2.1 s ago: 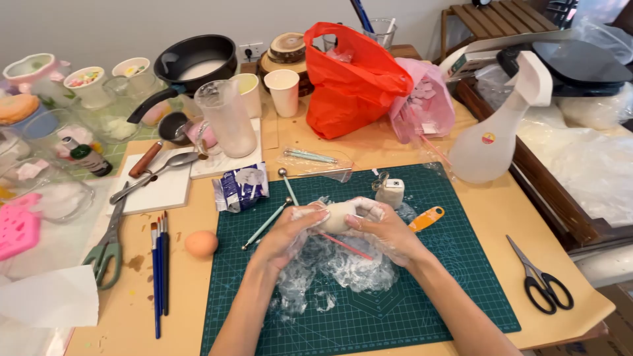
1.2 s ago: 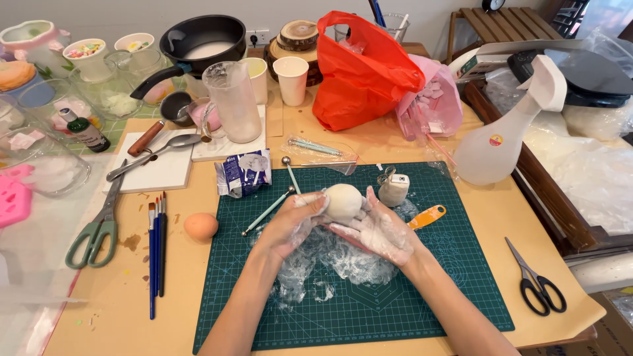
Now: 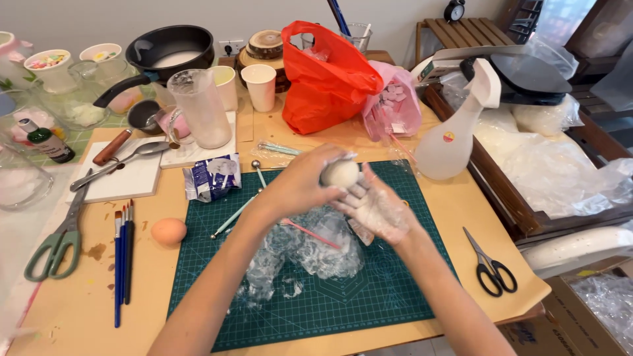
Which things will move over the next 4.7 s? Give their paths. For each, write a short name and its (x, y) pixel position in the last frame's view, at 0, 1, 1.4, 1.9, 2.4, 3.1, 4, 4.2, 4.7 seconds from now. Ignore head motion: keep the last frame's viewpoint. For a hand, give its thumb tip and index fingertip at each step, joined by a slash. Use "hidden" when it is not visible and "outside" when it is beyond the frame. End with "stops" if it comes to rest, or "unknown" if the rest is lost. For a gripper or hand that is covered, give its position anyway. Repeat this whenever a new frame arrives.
white clay dome-shaped cap: (341, 175) (371, 164) (374, 161) (311, 181) (293, 207) (313, 211) (323, 208) (326, 210) (312, 204)
brown egg: (168, 231) (168, 231) (168, 231) (168, 231) (168, 231) (276, 205) (310, 214) (313, 214) (291, 203)
left hand: (341, 195)/(348, 156) (373, 185)/(380, 133) (378, 183)/(379, 124) (294, 183)/(306, 188) (298, 233)/(288, 203) (292, 216)/(284, 191) (299, 233)/(304, 200) (302, 234)/(309, 201) (295, 220)/(292, 191)
right hand: (370, 164)/(342, 170) (404, 173)/(396, 163) (411, 165)/(394, 163) (325, 174)/(310, 167) (309, 184)/(280, 191) (319, 182)/(299, 187) (321, 190)/(309, 194) (324, 193)/(314, 197) (325, 176)/(290, 178)

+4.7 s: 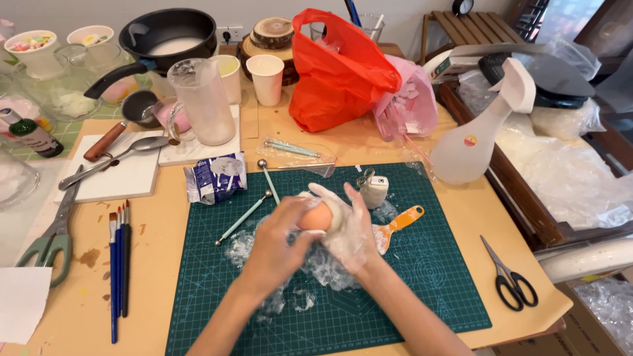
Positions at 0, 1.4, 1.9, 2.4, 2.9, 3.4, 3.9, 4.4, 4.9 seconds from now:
white clay dome-shaped cap: (334, 215) (344, 215) (340, 225) (337, 227) (336, 236) (329, 243) (329, 247) (332, 248) (330, 236)
brown egg: (315, 217) (326, 220) (324, 229) (320, 227) (322, 234) (313, 238) (318, 246) (323, 245) (326, 246)
left hand: (320, 235)/(316, 203) (323, 242)/(319, 206) (312, 247)/(320, 212) (319, 244)/(318, 212) (317, 253)/(323, 221) (317, 259)/(313, 220) (324, 268)/(321, 228) (330, 263)/(318, 228) (338, 263)/(319, 228)
right hand: (351, 185)/(310, 185) (343, 184)/(318, 193) (330, 193)/(305, 205) (333, 190)/(302, 199) (321, 205)/(315, 209) (317, 210)/(307, 212) (317, 214)/(307, 216) (321, 206)/(303, 214) (321, 214)/(307, 222)

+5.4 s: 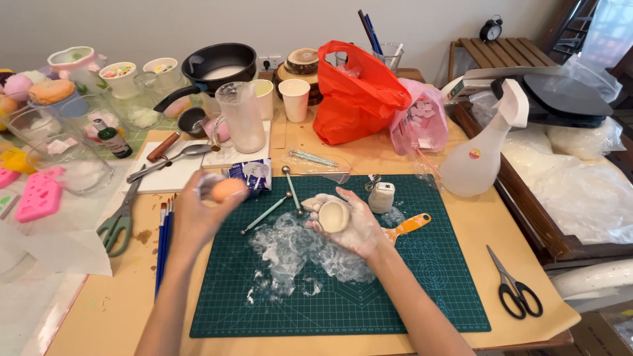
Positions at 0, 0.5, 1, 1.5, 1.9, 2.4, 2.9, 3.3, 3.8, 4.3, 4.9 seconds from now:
white clay dome-shaped cap: (333, 216) (336, 204) (337, 189) (332, 203) (332, 199) (328, 197) (329, 194) (330, 192) (318, 190) (355, 205) (342, 212)
brown egg: (228, 191) (201, 194) stops
left hand: (245, 196)/(226, 182) (326, 231)/(322, 191) (326, 181)/(338, 182) (316, 193)/(326, 197) (311, 190)/(324, 184) (307, 187)/(314, 180) (313, 193)/(315, 183) (312, 193)/(317, 184) (314, 196)/(305, 170) (345, 231)/(345, 204) (336, 204)/(332, 197)
right hand: (339, 187)/(319, 198) (350, 184)/(323, 191) (351, 188)/(336, 185) (349, 192)/(336, 195) (353, 196)/(342, 195) (350, 198)/(340, 196) (343, 199)/(333, 193) (342, 201)/(334, 189) (343, 186)/(319, 193) (366, 182)/(341, 183) (358, 179)/(331, 183)

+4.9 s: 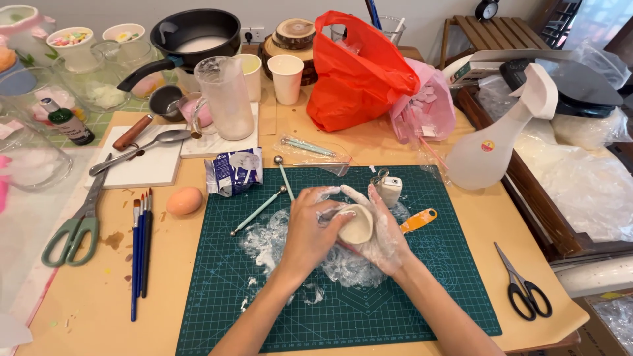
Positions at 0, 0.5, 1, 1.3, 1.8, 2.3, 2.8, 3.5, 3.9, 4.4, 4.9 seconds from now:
right hand: (374, 187)/(340, 189) (361, 195)/(329, 202) (365, 188)/(328, 201) (361, 194)/(337, 220) (353, 194)/(328, 210) (359, 192)/(331, 204) (355, 199)/(333, 203) (359, 190)/(326, 202) (354, 196)/(332, 205) (353, 197)/(327, 208) (358, 194)/(330, 200)

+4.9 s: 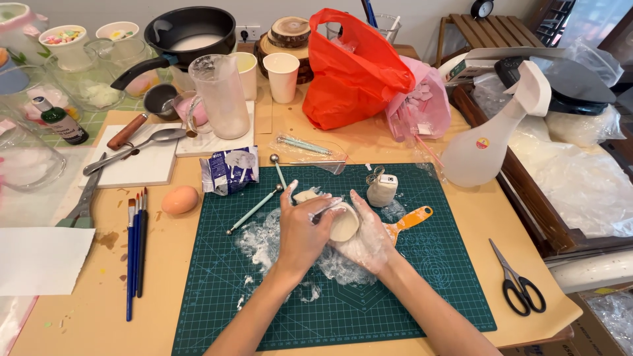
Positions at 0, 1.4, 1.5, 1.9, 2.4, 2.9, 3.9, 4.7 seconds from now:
white clay dome-shaped cap: (342, 222) (339, 228) (338, 229) (336, 230) (338, 233) (339, 228) (413, 196) (410, 155)
left hand: (340, 210)/(337, 202) (339, 214)/(337, 211) (340, 215)/(339, 209) (338, 216)/(333, 211) (340, 217)/(337, 213) (340, 220)/(334, 203) (341, 191)/(338, 177) (374, 174)/(369, 160)
right hand: (353, 191)/(325, 198) (350, 195)/(322, 207) (350, 196)/(321, 206) (348, 197)/(319, 211) (346, 198)/(319, 211) (350, 195)/(322, 209) (429, 180)/(398, 184) (411, 146)/(397, 145)

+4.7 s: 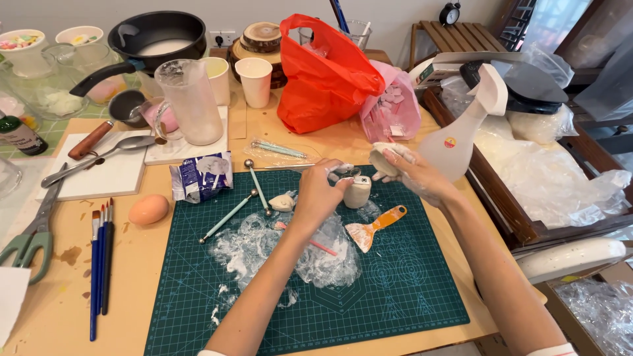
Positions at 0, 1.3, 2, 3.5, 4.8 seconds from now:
white clay dome-shaped cap: (386, 160) (360, 182) (362, 182) (366, 182) (369, 174)
left hand: (351, 180)/(345, 166) (349, 176)/(348, 169) (363, 197)/(361, 166) (361, 197)/(357, 163) (369, 190)/(361, 161)
right hand: (386, 151)/(373, 150) (356, 196)/(353, 159) (379, 193)/(368, 182) (368, 207)/(369, 177) (378, 200)/(382, 162)

